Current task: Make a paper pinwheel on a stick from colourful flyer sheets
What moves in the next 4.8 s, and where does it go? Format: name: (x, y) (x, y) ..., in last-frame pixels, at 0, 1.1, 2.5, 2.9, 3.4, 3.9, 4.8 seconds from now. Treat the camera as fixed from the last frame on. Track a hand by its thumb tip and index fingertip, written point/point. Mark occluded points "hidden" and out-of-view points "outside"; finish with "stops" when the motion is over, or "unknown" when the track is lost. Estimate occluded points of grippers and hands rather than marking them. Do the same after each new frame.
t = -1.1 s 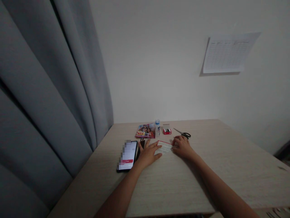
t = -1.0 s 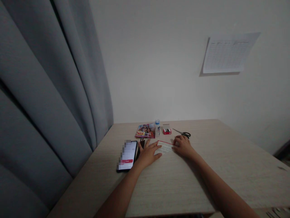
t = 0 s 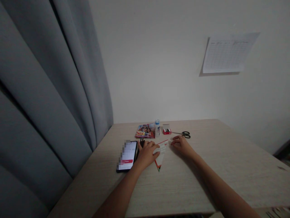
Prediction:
right hand: (173, 144)/(171, 145) (167, 147)/(166, 142) (166, 147)/(165, 147) (166, 151)/(166, 150) (168, 155)/(167, 153) (166, 150)/(166, 150) (171, 162)/(169, 159)

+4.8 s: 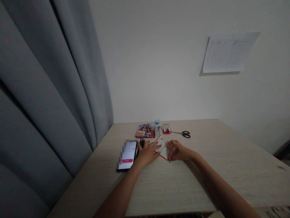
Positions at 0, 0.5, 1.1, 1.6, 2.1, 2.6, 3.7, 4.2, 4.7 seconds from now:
right hand: (171, 161)/(169, 159) (171, 162)/(169, 159) (171, 166)/(170, 162) (170, 163)/(170, 160) (168, 156)/(168, 152) (168, 156)/(167, 153) (167, 153)/(167, 150) (166, 149)/(166, 147) (166, 144)/(166, 143)

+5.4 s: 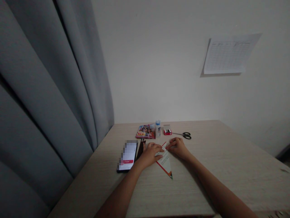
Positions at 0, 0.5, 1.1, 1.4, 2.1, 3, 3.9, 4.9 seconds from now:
square colourful flyer sheet: (165, 159) (165, 159) (165, 158) (165, 154) (161, 151) (161, 150) (166, 149) (166, 149)
left hand: (162, 157)/(165, 152) (162, 157)/(164, 152) (162, 157)/(164, 152) (162, 155)/(163, 149) (162, 162)/(160, 149) (165, 160)/(161, 152) (159, 152)/(158, 142) (160, 152)/(160, 146)
right hand: (168, 149)/(167, 147) (168, 144)/(167, 143) (167, 144)/(166, 140) (169, 146)/(166, 139) (169, 160)/(166, 152) (168, 155)/(167, 154) (172, 142)/(172, 140) (171, 148)/(167, 142)

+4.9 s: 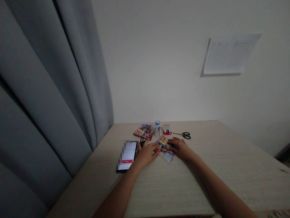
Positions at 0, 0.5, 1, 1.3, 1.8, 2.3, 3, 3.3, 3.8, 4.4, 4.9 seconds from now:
square colourful flyer sheet: (165, 148) (167, 148) (166, 147) (165, 145) (165, 144) (165, 144) (162, 141) (162, 141) stops
black-handled scissors: (183, 134) (182, 135) (183, 137) (182, 139) (183, 141) (180, 139) (181, 145) (184, 145) (185, 150) (186, 151) (184, 151)
left hand: (159, 152)/(160, 146) (158, 153)/(159, 148) (157, 151)/(159, 145) (156, 149)/(159, 144) (161, 153)/(161, 147) (161, 154)/(162, 149) (163, 151)/(164, 147) stops
right hand: (170, 148)/(167, 142) (185, 138)/(184, 133) (188, 139)/(185, 139) (186, 142)/(186, 139) (184, 144)/(185, 144) (182, 144)/(181, 140) (179, 145)/(181, 148) (183, 146)/(187, 151) (187, 152)/(187, 155) (188, 153)/(189, 157) (189, 154)/(184, 156)

